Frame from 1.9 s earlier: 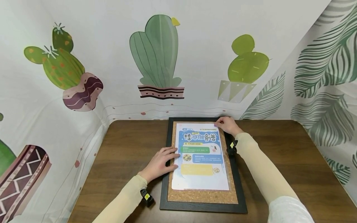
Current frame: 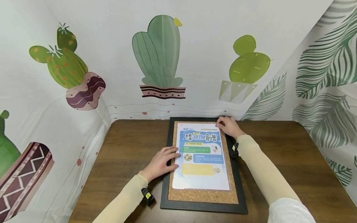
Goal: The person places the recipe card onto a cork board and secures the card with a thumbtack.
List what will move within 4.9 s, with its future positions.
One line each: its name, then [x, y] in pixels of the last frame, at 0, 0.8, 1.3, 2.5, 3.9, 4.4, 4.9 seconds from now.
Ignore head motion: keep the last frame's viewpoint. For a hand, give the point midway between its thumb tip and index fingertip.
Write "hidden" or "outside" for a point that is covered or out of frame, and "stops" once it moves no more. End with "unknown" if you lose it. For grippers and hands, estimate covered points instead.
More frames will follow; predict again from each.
right hand: [218, 125] [224, 128] [234, 135] [266, 153] [284, 176] stops

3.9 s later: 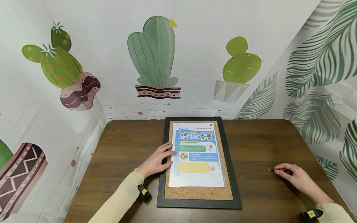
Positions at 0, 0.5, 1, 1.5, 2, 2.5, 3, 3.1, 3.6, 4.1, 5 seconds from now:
blue thumbtack: [272, 170] [272, 170] [272, 169] [271, 168] [270, 166] [262, 161] [252, 161] [249, 160] [237, 159] [226, 161] [208, 165]
right hand: [276, 172] [276, 171] [274, 171] [273, 169] [273, 165] [264, 160] [253, 159] [251, 159] [238, 159] [228, 159] [209, 164]

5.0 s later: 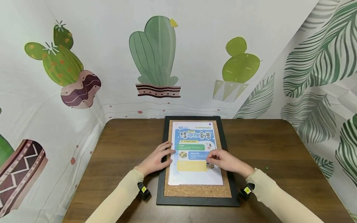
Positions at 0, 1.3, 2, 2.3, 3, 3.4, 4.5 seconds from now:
blue thumbtack: [208, 164] [186, 174] [178, 180] [177, 180] [175, 179] stops
right hand: [208, 163] [185, 173] [177, 179] [177, 179] [174, 178] stops

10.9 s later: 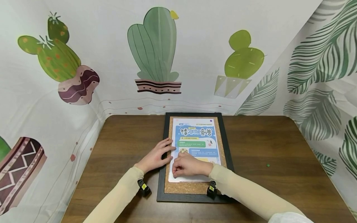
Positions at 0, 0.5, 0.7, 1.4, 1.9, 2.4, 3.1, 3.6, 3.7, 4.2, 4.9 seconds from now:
right hand: [175, 177] [175, 177] [175, 177] [175, 176] [185, 174] [206, 169] [242, 165] [261, 164] [263, 163] [269, 163] [270, 166]

